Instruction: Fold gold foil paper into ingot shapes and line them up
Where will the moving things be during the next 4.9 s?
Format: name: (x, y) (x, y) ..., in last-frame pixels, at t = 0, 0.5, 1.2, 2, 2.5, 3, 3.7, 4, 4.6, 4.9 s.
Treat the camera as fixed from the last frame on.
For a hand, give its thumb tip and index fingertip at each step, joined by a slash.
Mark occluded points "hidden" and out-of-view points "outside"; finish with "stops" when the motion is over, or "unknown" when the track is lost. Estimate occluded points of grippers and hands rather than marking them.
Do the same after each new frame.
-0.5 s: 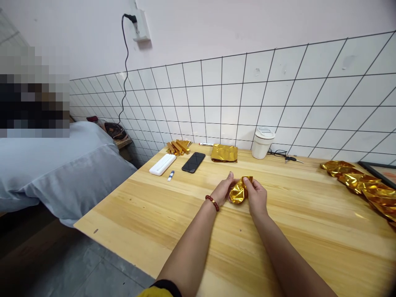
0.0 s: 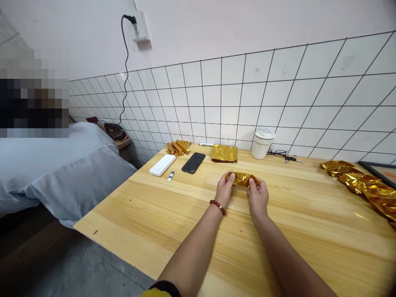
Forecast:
right hand: (251, 178)/(251, 178) (249, 177)/(242, 181) (248, 178)/(243, 178) stops

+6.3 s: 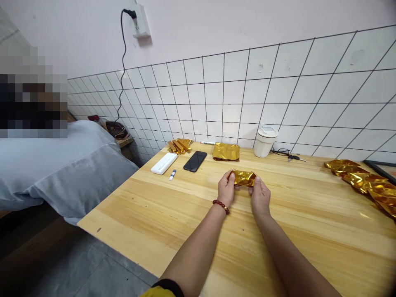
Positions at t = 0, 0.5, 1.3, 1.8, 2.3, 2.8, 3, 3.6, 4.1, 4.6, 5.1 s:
left hand: (235, 172)/(236, 171) (234, 171)/(234, 166) (235, 171)/(235, 166) (234, 171)/(235, 166) (234, 171)/(234, 167) (235, 171)/(235, 167) (235, 171)/(235, 167) (233, 170)/(233, 167) (235, 171)/(235, 167) (236, 171)/(233, 167) (227, 167)/(231, 170)

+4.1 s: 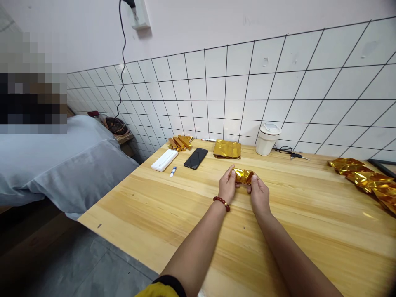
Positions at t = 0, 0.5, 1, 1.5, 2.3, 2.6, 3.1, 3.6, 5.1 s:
gold foil paper ingot: (243, 176) (243, 175) (241, 171) (240, 174) (235, 186) (239, 189) (248, 177) (244, 176) (245, 177)
left hand: (237, 168)/(236, 165) (237, 169)/(234, 165) (228, 165)/(232, 168) (227, 165)/(233, 165) (240, 172)/(234, 171) (241, 172)/(241, 176) (232, 167)/(236, 166) (235, 168)/(236, 165) (237, 169)/(238, 165)
right hand: (254, 175)/(246, 174) (253, 175)/(247, 172) (255, 174)/(251, 171) (253, 174)/(253, 173) (253, 174)/(245, 177) (246, 176)/(244, 176) (257, 174)/(256, 176) (254, 174)/(253, 175) (256, 174)/(250, 171)

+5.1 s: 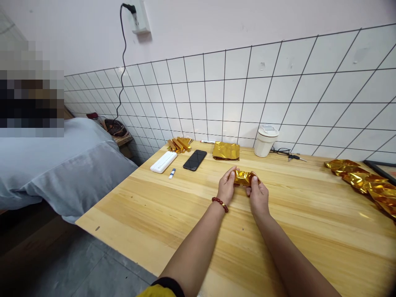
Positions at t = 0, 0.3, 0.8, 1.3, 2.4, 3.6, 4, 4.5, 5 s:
left hand: (235, 170)/(237, 167) (237, 171)/(239, 167) (233, 168)/(236, 169) (249, 182)/(236, 166) (246, 183)/(236, 166) (237, 171)/(239, 169) stops
right hand: (255, 175)/(248, 172) (257, 175)/(250, 172) (256, 175)/(250, 177) (260, 174)/(254, 180) (256, 174)/(251, 179) (254, 176)/(249, 173) (254, 176)/(249, 172) stops

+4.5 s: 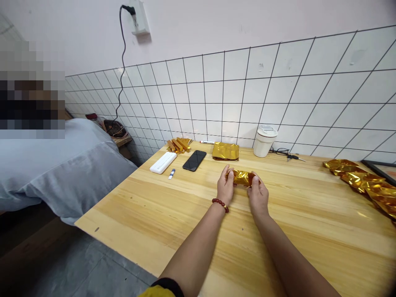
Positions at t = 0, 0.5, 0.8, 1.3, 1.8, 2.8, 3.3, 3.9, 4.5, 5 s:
gold foil paper ingot: (243, 177) (244, 179) (242, 178) (240, 178) (239, 177) (240, 177) (241, 175) outside outside hidden
left hand: (233, 170)/(231, 164) (234, 171)/(236, 167) (231, 169)/(233, 167) (228, 169)/(232, 168) (228, 169)/(231, 167) (229, 169)/(229, 166) (216, 168)/(220, 165) (219, 166)/(224, 164) (218, 165)/(224, 164) (219, 168)/(226, 167)
right hand: (255, 176)/(251, 172) (257, 176)/(251, 172) (253, 176)/(248, 172) (251, 177)/(247, 172) (249, 177)/(246, 172) (249, 176)/(245, 172) (255, 173)/(247, 175) outside outside outside

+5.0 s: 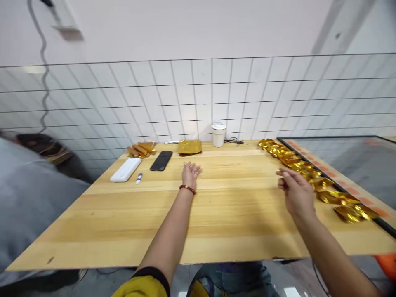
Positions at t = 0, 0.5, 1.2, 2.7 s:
gold foil sheet with beige back: (189, 147) (189, 147) (192, 146) (210, 169)
left hand: (184, 163)/(190, 162) (191, 163)/(193, 164) (194, 154)/(191, 147) (200, 166)/(198, 169)
right hand: (282, 175)/(281, 171) (212, 170)/(210, 171) (208, 172)/(204, 175) (220, 161)/(216, 164)

